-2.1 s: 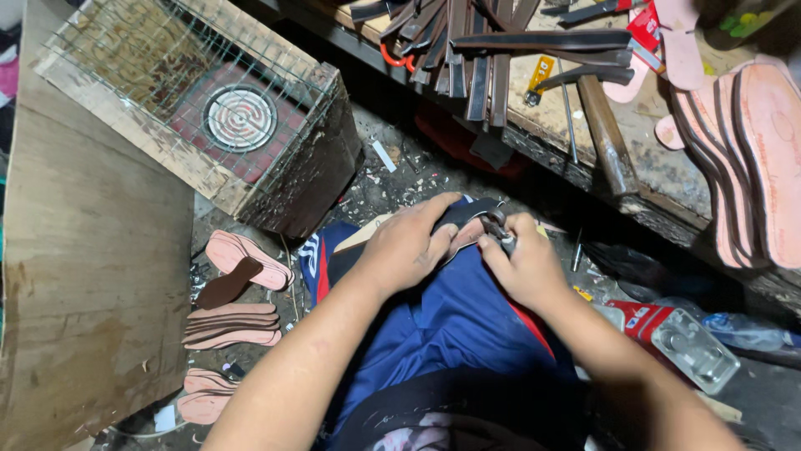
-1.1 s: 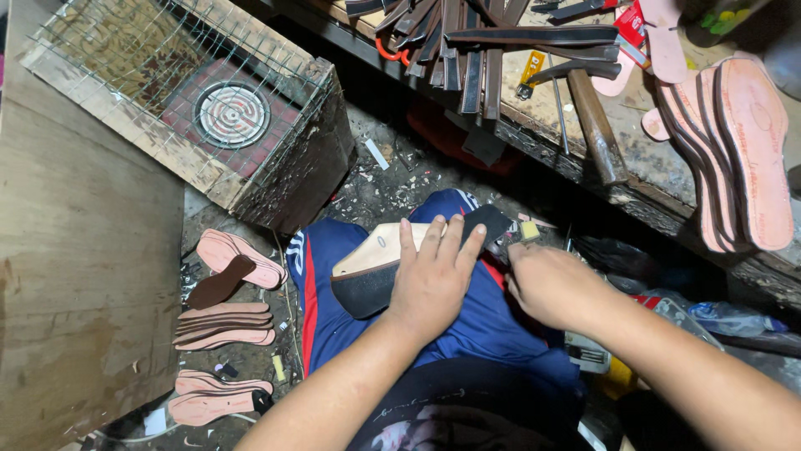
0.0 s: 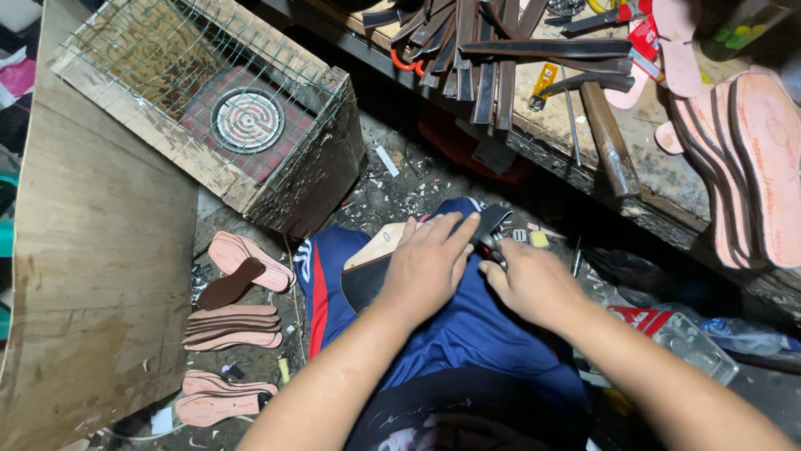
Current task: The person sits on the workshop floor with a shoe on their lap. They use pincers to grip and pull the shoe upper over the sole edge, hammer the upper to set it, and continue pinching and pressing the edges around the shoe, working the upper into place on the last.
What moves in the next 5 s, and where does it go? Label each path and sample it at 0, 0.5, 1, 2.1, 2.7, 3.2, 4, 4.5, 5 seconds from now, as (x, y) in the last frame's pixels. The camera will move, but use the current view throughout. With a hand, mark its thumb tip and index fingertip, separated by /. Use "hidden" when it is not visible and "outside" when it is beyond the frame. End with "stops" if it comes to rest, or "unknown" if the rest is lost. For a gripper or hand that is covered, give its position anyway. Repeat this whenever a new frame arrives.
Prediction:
black shoe on a last: (394, 254) (400, 246) (395, 254) (398, 246) (406, 241) (401, 252) (401, 256) stops
left hand: (470, 253)/(475, 216) (463, 240)/(467, 207) (478, 255)/(469, 219) (481, 243)/(483, 207) (474, 232)/(472, 197) (482, 241)/(477, 218) (487, 238)/(480, 217) (492, 242)/(482, 220) (492, 248)/(485, 220)
right hand: (486, 269)/(506, 263) (477, 289)/(493, 270) (503, 276)/(513, 256) (502, 274)/(506, 254) (486, 250)/(495, 239) (511, 269)/(522, 259) (505, 258)/(512, 247) (510, 268)/(512, 247) (506, 272)/(513, 251)

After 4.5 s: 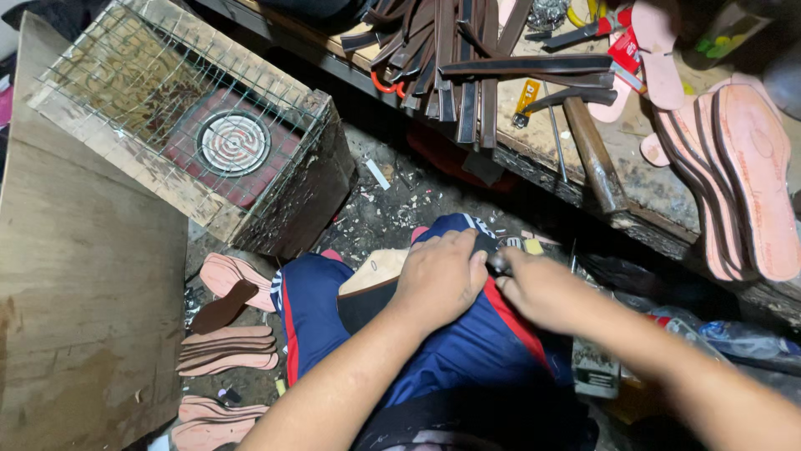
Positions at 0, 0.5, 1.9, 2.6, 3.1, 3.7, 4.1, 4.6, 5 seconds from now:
black shoe on a last: (394, 278) (397, 279) (398, 283) (397, 278) (398, 278) (417, 262) (420, 289) stops
metal pincers: (499, 266) (501, 269) (485, 294) (479, 286) (488, 295) (468, 369) (491, 348) stops
wooden-handled hammer: (589, 143) (589, 143) (589, 143) (589, 143) (589, 143) (589, 143) (588, 136) (504, 241) (504, 237)
left hand: (483, 260)/(472, 237) (483, 267)/(474, 238) (476, 284)/(471, 244) (466, 278)/(469, 243) (465, 286)/(471, 250) (461, 264)/(458, 239) (428, 228)/(423, 198) (393, 198)/(443, 209) (399, 199)/(443, 204)
right hand: (504, 283)/(505, 261) (500, 288)/(505, 265) (483, 300)/(492, 287) (484, 293)/(488, 280) (477, 334)/(498, 327) (469, 395)/(479, 359) (569, 160)/(605, 121) (528, 276)/(516, 262) (490, 264)/(501, 249)

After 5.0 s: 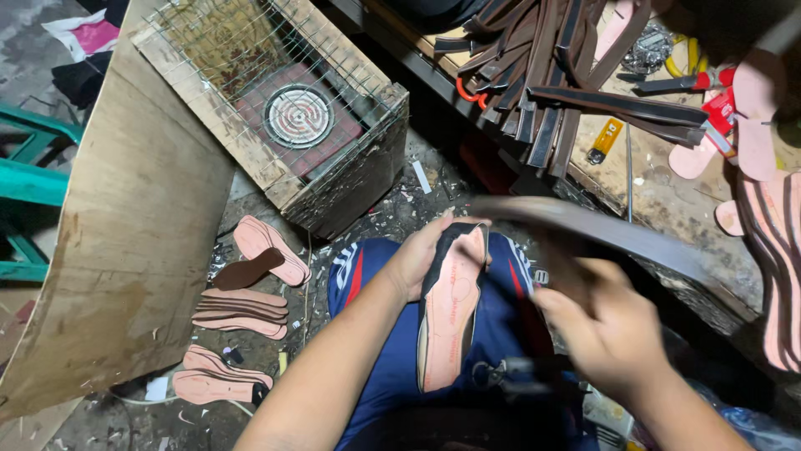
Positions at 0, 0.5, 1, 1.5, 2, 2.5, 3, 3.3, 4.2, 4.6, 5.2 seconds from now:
black shoe on a last: (451, 304) (449, 305) (442, 297) (399, 246) (428, 304) (433, 327) (431, 263) (448, 274) (491, 286) (462, 263) (471, 296)
metal pincers: (513, 376) (513, 376) (513, 376) (510, 369) (481, 357) (510, 378) (480, 277) (502, 297) (545, 330) (487, 288) (518, 329)
wooden-handled hammer: (569, 269) (501, 283) (651, 205) (688, 222) stops
left hand: (451, 208)/(492, 222) (437, 197)/(483, 217) (461, 250)/(461, 226) (420, 244)/(421, 208) (441, 330)/(458, 286) (451, 363)/(478, 320) (442, 271)/(437, 227) (444, 275)/(462, 246) (500, 298)/(509, 262) (459, 270)/(453, 235) (484, 314)/(494, 283)
right hand: (531, 292)/(544, 281) (502, 317)/(529, 297) (640, 243)/(675, 222) (513, 384)/(512, 328) (484, 390)/(462, 363) (502, 402)/(491, 405) (457, 287)/(451, 275) (482, 305)/(467, 304) (557, 332)/(556, 308) (477, 293)/(488, 269) (511, 353)/(500, 296)

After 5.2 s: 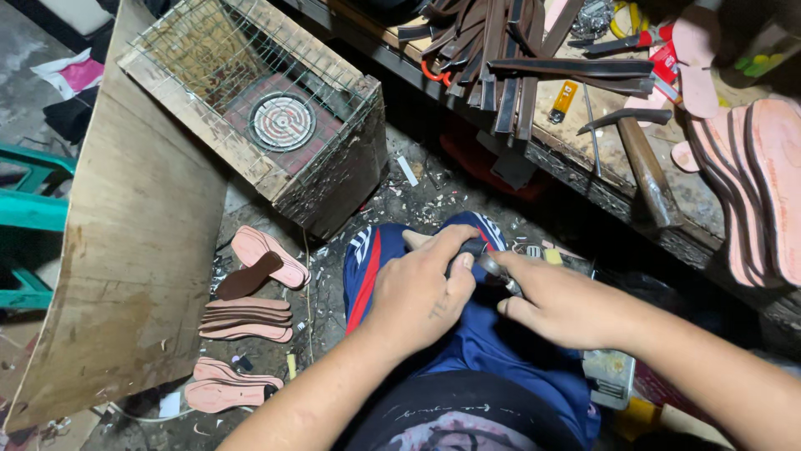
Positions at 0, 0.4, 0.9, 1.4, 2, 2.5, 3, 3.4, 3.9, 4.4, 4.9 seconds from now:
black shoe on a last: (453, 251) (455, 250) (445, 244) (441, 242) (441, 251) (438, 257) (442, 259) (439, 259) (433, 259) (427, 256) (419, 249)
metal pincers: (498, 272) (502, 270) (467, 267) (467, 261) (469, 270) (469, 278) (467, 286) (462, 286) (449, 288) (434, 289) (437, 312)
left hand: (467, 264)/(473, 236) (473, 272)/(476, 240) (447, 247)/(451, 229) (446, 245)/(448, 227) (444, 267)/(445, 240) (442, 272)/(441, 241) (445, 281)/(442, 247) (437, 280)/(436, 248) (430, 283)/(428, 248) (416, 278)/(415, 248) (404, 260)/(402, 240)
right hand: (500, 306)/(485, 256) (524, 304)/(510, 272) (477, 302)/(486, 274) (470, 281)/(482, 261) (472, 303)/(479, 286) (462, 305)/(486, 310) (452, 306)/(470, 303) (451, 315)/(464, 324) (435, 305)/(452, 304) (425, 292)/(440, 290) (425, 310)/(406, 306)

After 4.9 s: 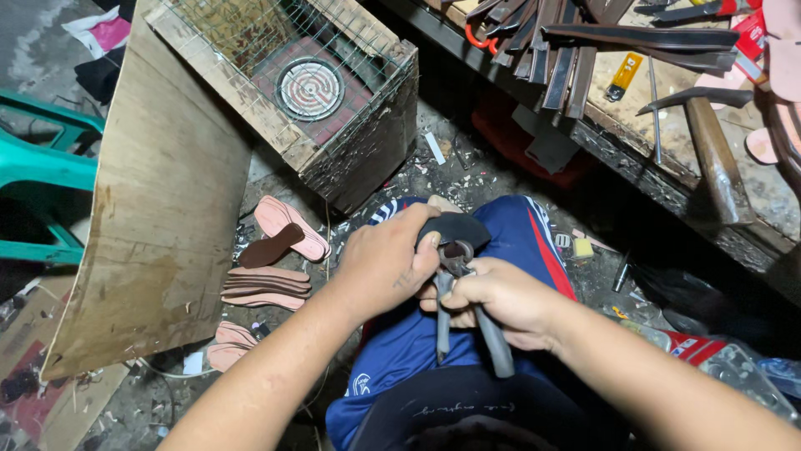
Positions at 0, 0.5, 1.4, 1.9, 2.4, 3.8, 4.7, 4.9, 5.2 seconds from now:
metal pincers: (463, 298) (473, 287) (454, 266) (470, 278) (465, 269) (437, 298) (444, 301) (458, 305) (425, 263)
left hand: (434, 242)/(432, 221) (425, 233)/(427, 213) (428, 242)/(431, 220) (439, 254)/(437, 227) (442, 252)/(439, 227) (410, 241)/(410, 219) (413, 245)/(410, 225) (417, 256)/(415, 227) (414, 248)/(400, 226)
right hand: (451, 295)/(431, 289) (474, 313)/(453, 278) (460, 283)/(461, 258) (478, 306)/(469, 268) (460, 291)/(466, 268) (428, 298)/(413, 291) (430, 296)/(412, 281) (438, 300)/(428, 293) (428, 280)/(438, 266)

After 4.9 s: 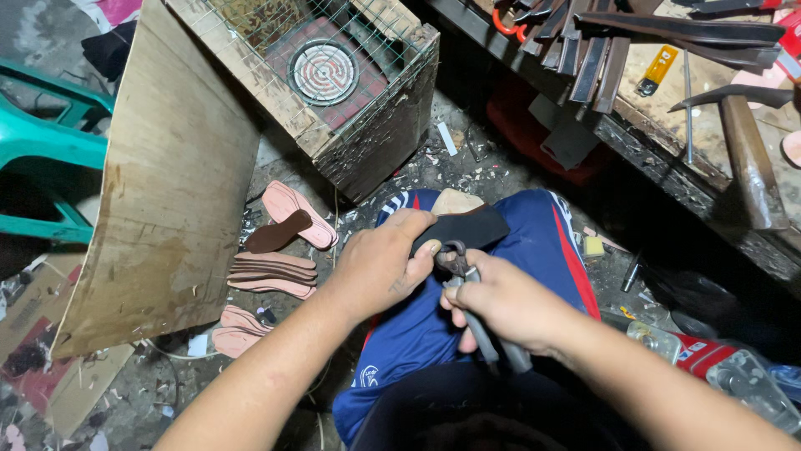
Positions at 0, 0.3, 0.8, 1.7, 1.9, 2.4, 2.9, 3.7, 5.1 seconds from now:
black shoe on a last: (456, 228) (451, 227) (452, 229) (439, 222) (461, 269) (486, 271) (492, 264) (463, 243) (471, 243)
metal pincers: (473, 301) (440, 256) (449, 300) (547, 350) (560, 352) stops
wooden-handled hammer: (750, 150) (750, 150) (750, 150) (750, 150) (750, 150) (750, 150) (742, 134) (725, 297) (742, 253)
left hand: (432, 249)/(431, 220) (429, 240)/(415, 217) (425, 246)/(411, 229) (428, 227)/(414, 199) (483, 222)/(483, 196) (531, 210)/(536, 206) (518, 226)/(516, 203) (476, 239)/(475, 235) (478, 241)/(479, 234)
right hand: (450, 294)/(439, 286) (439, 273)/(450, 260) (439, 287)/(420, 276) (550, 374)/(539, 322) (595, 282)/(584, 252) (522, 251)/(505, 250) (677, 190)/(716, 173) (621, 310)/(613, 309) (615, 276)/(629, 284)

